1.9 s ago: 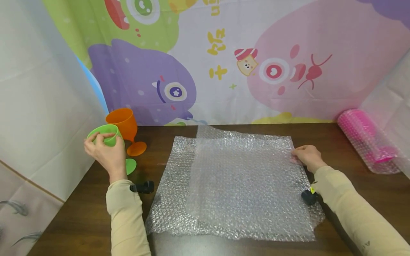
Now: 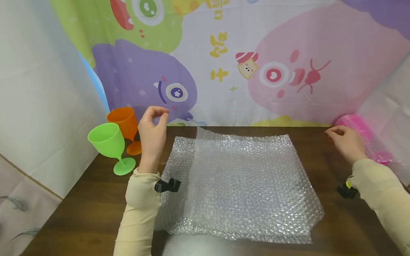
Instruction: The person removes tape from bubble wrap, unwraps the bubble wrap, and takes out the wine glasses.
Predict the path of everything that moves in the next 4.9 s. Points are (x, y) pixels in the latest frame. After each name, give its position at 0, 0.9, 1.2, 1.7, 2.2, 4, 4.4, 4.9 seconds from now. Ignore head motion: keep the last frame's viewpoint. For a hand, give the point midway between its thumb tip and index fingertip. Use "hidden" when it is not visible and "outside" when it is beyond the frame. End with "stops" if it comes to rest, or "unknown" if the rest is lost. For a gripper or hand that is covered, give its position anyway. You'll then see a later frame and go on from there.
pink plastic wine glass: (365, 135) (365, 135) (363, 140) (359, 140) (358, 140) (326, 133) (303, 141) (280, 157)
clear bubble wrap sheet: (372, 142) (372, 142) (364, 146) (360, 145) (359, 146) (327, 138) (305, 146) (283, 164)
left hand: (167, 113) (211, 126) (220, 132) (225, 139) (225, 140) (232, 141) (236, 139) (248, 141)
right hand: (318, 132) (354, 143) (357, 150) (354, 148) (358, 148) (320, 140) (303, 146) (283, 162)

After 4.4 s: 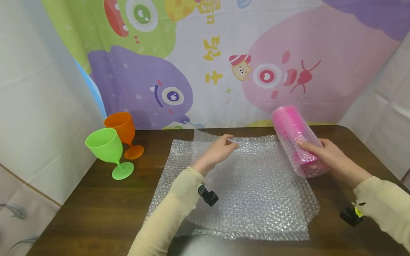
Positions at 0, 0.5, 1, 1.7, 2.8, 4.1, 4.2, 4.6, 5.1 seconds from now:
pink plastic wine glass: (297, 137) (275, 153) (266, 166) (261, 170) (260, 171) stops
clear bubble wrap sheet: (299, 142) (278, 160) (268, 172) (263, 177) (262, 180) stops
left hand: (233, 139) (244, 141) (249, 144) (250, 143) (247, 145) (244, 143) (244, 142) (242, 141) (241, 138)
right hand: (298, 143) (279, 160) (269, 174) (262, 180) (258, 139) (249, 147) stops

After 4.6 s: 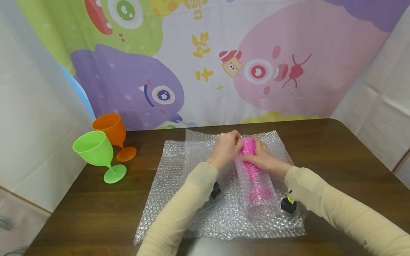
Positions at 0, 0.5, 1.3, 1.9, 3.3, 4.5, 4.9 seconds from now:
clear bubble wrap sheet: (255, 178) (255, 177) (254, 177) (254, 178) (255, 178) (249, 176) (245, 175)
left hand: (236, 139) (234, 136) (233, 141) (229, 140) (228, 139) (215, 140) (211, 139)

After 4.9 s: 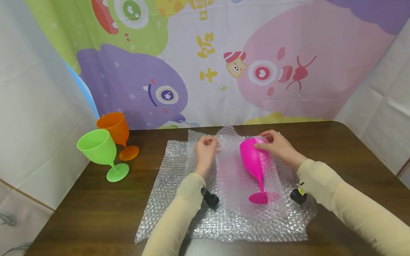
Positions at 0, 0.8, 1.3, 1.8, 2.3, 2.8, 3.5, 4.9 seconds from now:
clear bubble wrap sheet: (248, 176) (246, 176) (248, 176) (251, 176) (251, 176) (254, 177) (258, 177) (258, 177)
left hand: (214, 140) (209, 144) (206, 147) (210, 146) (209, 145) (209, 147) (209, 149) (209, 144)
right hand: (254, 140) (259, 140) (263, 139) (267, 141) (267, 142) (273, 141) (280, 143) (282, 143)

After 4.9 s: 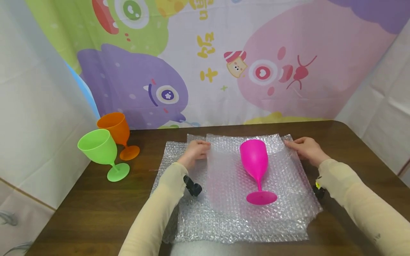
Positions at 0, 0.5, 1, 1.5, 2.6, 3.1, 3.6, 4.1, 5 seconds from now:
pink plastic wine glass: (256, 167) (256, 167) (256, 167) (256, 167) (250, 166) (247, 162) (242, 159) (237, 156) (216, 149)
left hand: (209, 144) (202, 131) (218, 125) (240, 139) (236, 145) (233, 141) (228, 138) (223, 135) (201, 133)
right hand: (283, 143) (282, 145) (282, 144) (280, 144) (277, 143) (278, 141) (276, 144) (277, 149) (277, 148)

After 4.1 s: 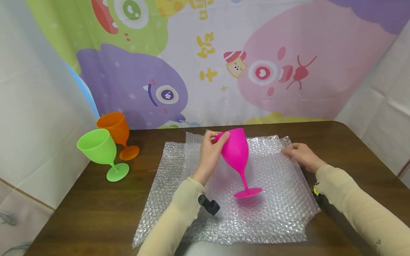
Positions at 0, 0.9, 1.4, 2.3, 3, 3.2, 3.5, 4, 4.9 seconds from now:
pink plastic wine glass: (236, 156) (215, 150) (197, 142) (160, 143) (124, 153) (112, 155) (96, 161) (82, 176) (79, 179)
left hand: (222, 135) (199, 133) (179, 127) (151, 129) (115, 139) (103, 141) (92, 144) (79, 161) (78, 168)

